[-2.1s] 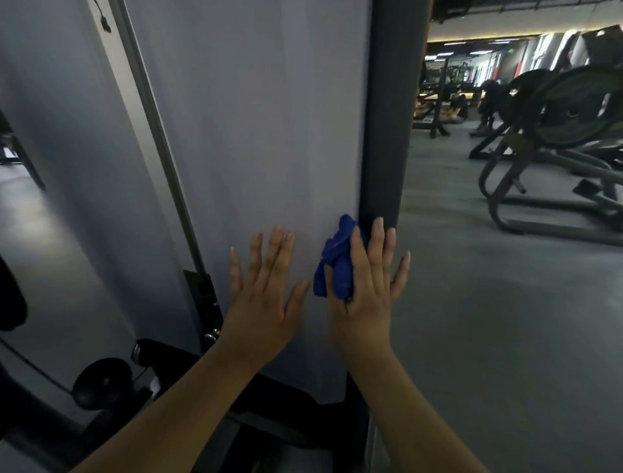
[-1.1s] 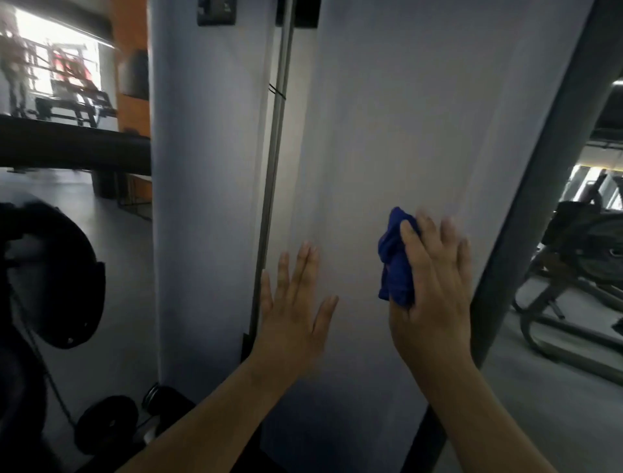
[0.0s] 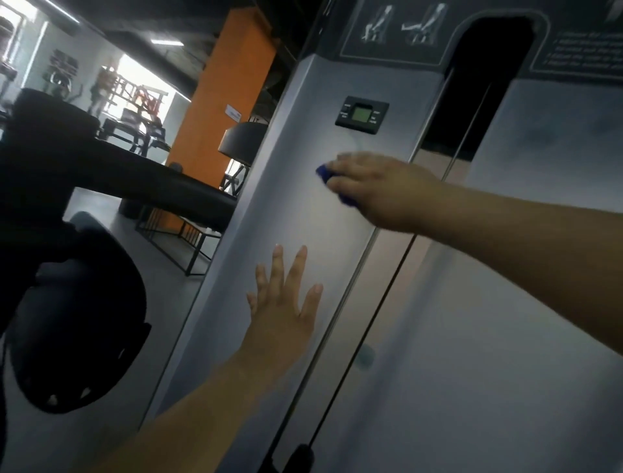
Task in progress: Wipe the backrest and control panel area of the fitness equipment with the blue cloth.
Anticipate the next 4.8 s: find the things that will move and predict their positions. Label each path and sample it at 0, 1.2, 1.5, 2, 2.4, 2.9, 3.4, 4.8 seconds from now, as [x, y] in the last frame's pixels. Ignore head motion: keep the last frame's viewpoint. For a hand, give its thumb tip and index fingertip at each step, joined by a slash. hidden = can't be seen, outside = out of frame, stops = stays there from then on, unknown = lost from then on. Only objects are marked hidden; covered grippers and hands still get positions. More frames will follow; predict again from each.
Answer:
blue cloth: [330, 179] [268, 168] [245, 196] [209, 262] [208, 292] [257, 258] [262, 325] [234, 348]
left hand: [317, 284]/[304, 247] [269, 352]/[247, 311] [266, 357]/[243, 312] [256, 362]/[203, 318] [250, 374]/[210, 327] [266, 384]/[225, 335] [276, 389]/[235, 339] [246, 435]/[211, 382]
right hand: [350, 196]/[330, 176] [274, 187]/[267, 151] [254, 205]/[242, 180] [229, 284]/[203, 264] [233, 314]/[205, 296] [272, 284]/[263, 261] [286, 345]/[268, 324] [245, 371]/[240, 344]

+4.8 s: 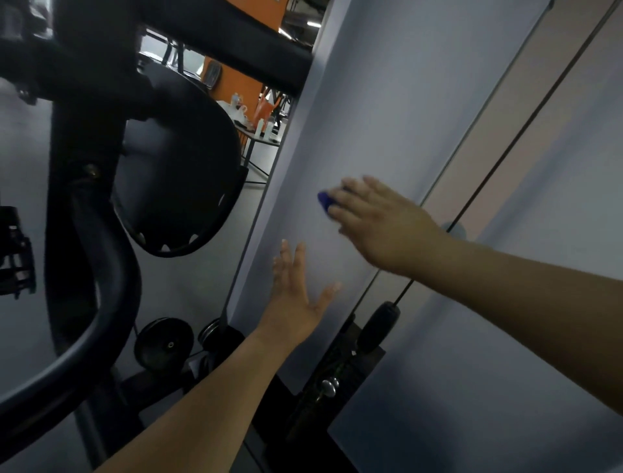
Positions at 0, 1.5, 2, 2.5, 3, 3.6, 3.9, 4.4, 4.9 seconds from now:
blue cloth: [327, 202] hidden [263, 190] [254, 241] [272, 225] [321, 215] [323, 230] [338, 260] [351, 241]
left hand: [339, 284]/[301, 240] [303, 262]/[260, 236] [299, 270]/[255, 243] [296, 292]/[252, 258] [299, 283]/[258, 250] [315, 294]/[276, 247] [338, 305]/[294, 252] [334, 307]/[311, 259] [349, 328]/[321, 271]
right hand: [341, 224]/[333, 200] [263, 216]/[258, 203] [272, 207]/[266, 194] [271, 255]/[258, 242] [292, 250]/[283, 232] [339, 237]/[323, 215] [341, 254]/[323, 234] [360, 284]/[336, 263] [376, 269]/[351, 243]

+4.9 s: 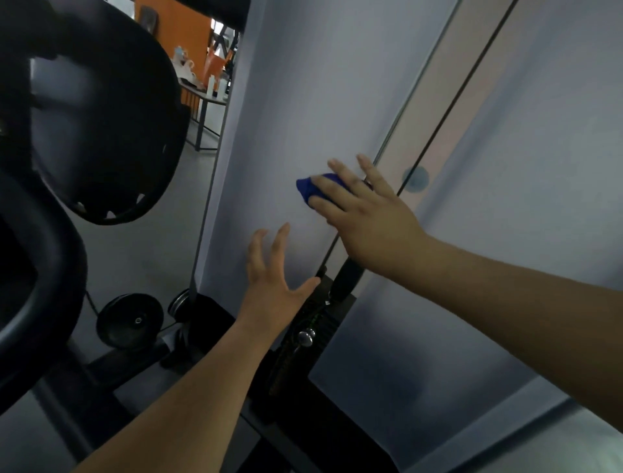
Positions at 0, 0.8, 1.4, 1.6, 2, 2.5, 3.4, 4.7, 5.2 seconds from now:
blue cloth: [315, 188] [290, 242] [279, 249] [279, 221] [268, 207] [249, 240] [228, 247] [192, 237] [188, 273]
left hand: [321, 278]/[288, 223] [298, 281]/[267, 236] [277, 291]/[243, 245] [273, 299]/[239, 253] [262, 316]/[230, 267] [251, 317]/[222, 275] [225, 292]/[201, 255] [220, 311]/[190, 294] [220, 315]/[191, 301]
right hand: [343, 215]/[316, 191] [310, 260]/[293, 244] [298, 269]/[279, 250] [298, 242]/[282, 221] [284, 233]/[273, 209] [269, 264]/[255, 243] [234, 269]/[225, 249] [195, 256]/[196, 239] [182, 301]/[183, 281]

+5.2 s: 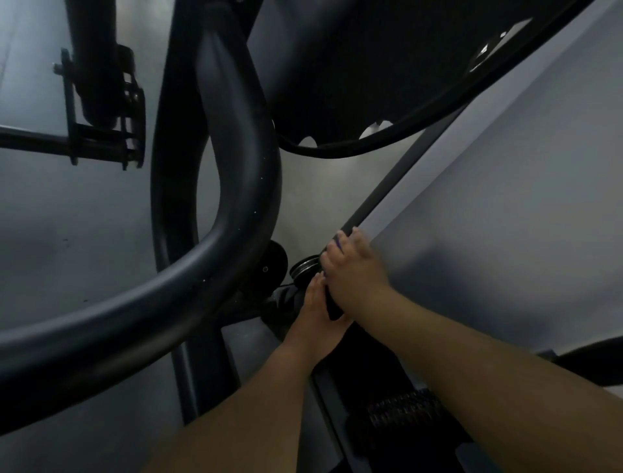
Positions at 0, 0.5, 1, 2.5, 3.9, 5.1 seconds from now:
blue cloth: [338, 242] [334, 251] [325, 276] [346, 329] [309, 294] [303, 332]
left hand: [358, 307]/[324, 271] [358, 311]/[321, 278] [332, 326]/[321, 279] [335, 307]/[328, 265] [278, 305]/[279, 264] [277, 312]/[278, 265]
right hand: [324, 271]/[328, 247] [322, 274]/[325, 259] [335, 310]/[325, 280] [364, 361]/[356, 336] [319, 308]/[313, 290] [312, 357]/[309, 329]

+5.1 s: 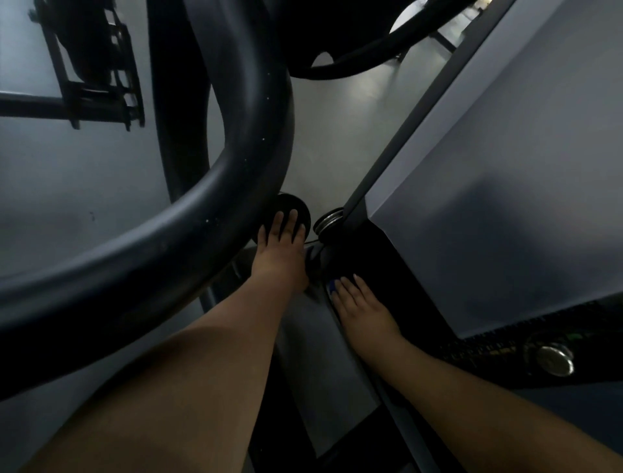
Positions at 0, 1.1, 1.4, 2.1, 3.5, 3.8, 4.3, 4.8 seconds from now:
blue cloth: [332, 288] [337, 305] [334, 311] [352, 344] [375, 380] [435, 347] outside outside
left hand: [303, 270]/[300, 221] [337, 268]/[339, 235] [339, 284]/[365, 247] [326, 300]/[366, 263] [350, 375]/[380, 343] [395, 337]/[432, 304] outside unknown
right hand: [343, 312]/[337, 285] [344, 347]/[344, 313] [343, 348]/[344, 313] [363, 384]/[361, 346] [380, 453]/[380, 401] [443, 395]/[443, 333] outside outside

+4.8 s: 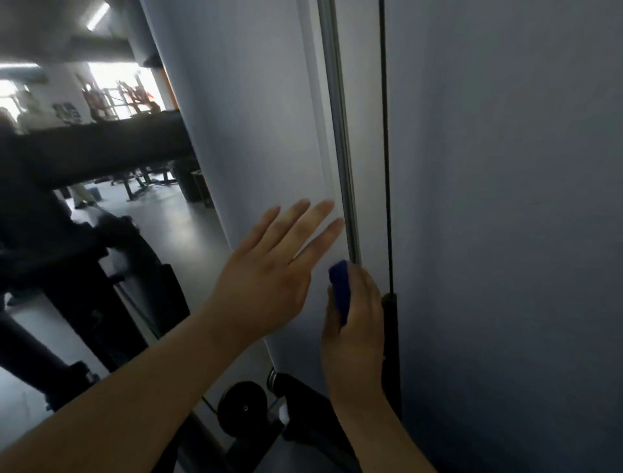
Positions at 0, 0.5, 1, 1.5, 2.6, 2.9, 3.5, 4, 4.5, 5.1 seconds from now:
blue cloth: [340, 288] [318, 229] [306, 142] [295, 55] outside outside outside outside outside outside
left hand: [301, 258]/[331, 214] [284, 189]/[322, 134] [267, 136]/[313, 76] [243, 37]/outside outside outside outside outside outside [260, 3]/outside
right hand: [328, 293]/[345, 267] [306, 242]/[335, 203] [287, 157]/[320, 109] [277, 77]/[306, 17] outside outside outside outside outside outside

